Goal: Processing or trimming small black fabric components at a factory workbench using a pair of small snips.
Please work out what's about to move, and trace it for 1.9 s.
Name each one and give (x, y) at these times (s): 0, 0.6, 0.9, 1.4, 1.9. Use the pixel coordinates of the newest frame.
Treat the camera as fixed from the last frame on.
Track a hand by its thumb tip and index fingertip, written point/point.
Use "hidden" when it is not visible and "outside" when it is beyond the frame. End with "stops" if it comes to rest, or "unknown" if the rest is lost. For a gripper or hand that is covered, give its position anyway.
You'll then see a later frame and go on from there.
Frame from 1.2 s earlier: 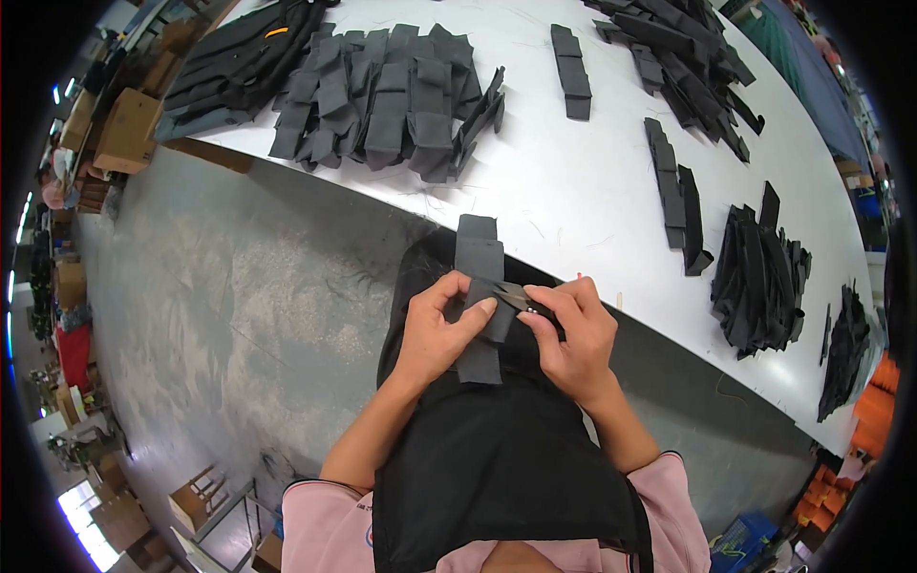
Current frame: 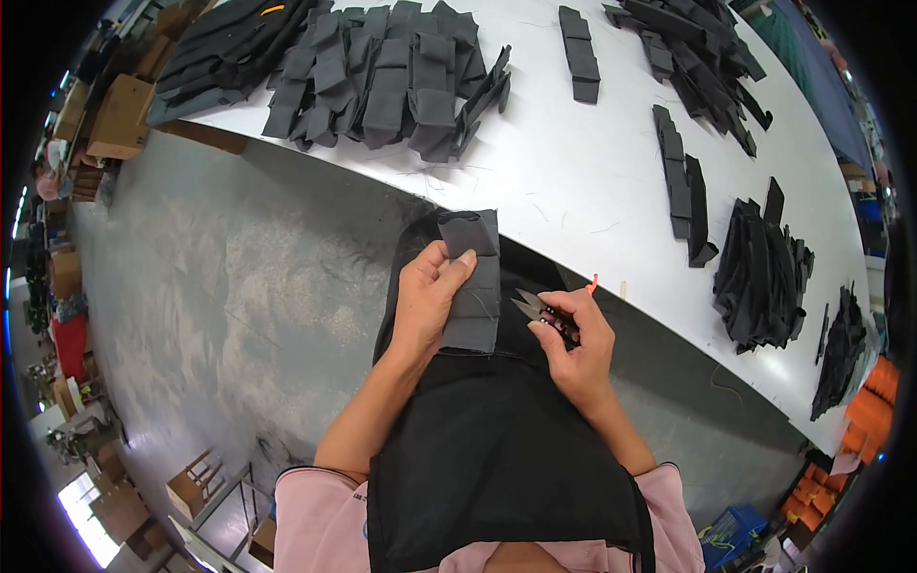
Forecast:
dark gray fabric strip with loops: (473, 284) (478, 289) (480, 293) (483, 292) (489, 296)
small thread snips: (550, 317) (530, 311) (535, 307) (525, 320) (514, 319)
left hand: (472, 252)/(475, 248) (478, 267)/(476, 256) (482, 270)/(480, 257) (479, 260)/(484, 255) (485, 267)/(490, 265)
right hand: (534, 320)/(547, 296) (533, 317)/(536, 300) (531, 323)/(528, 306) (527, 327)/(532, 306) (517, 328)/(520, 313)

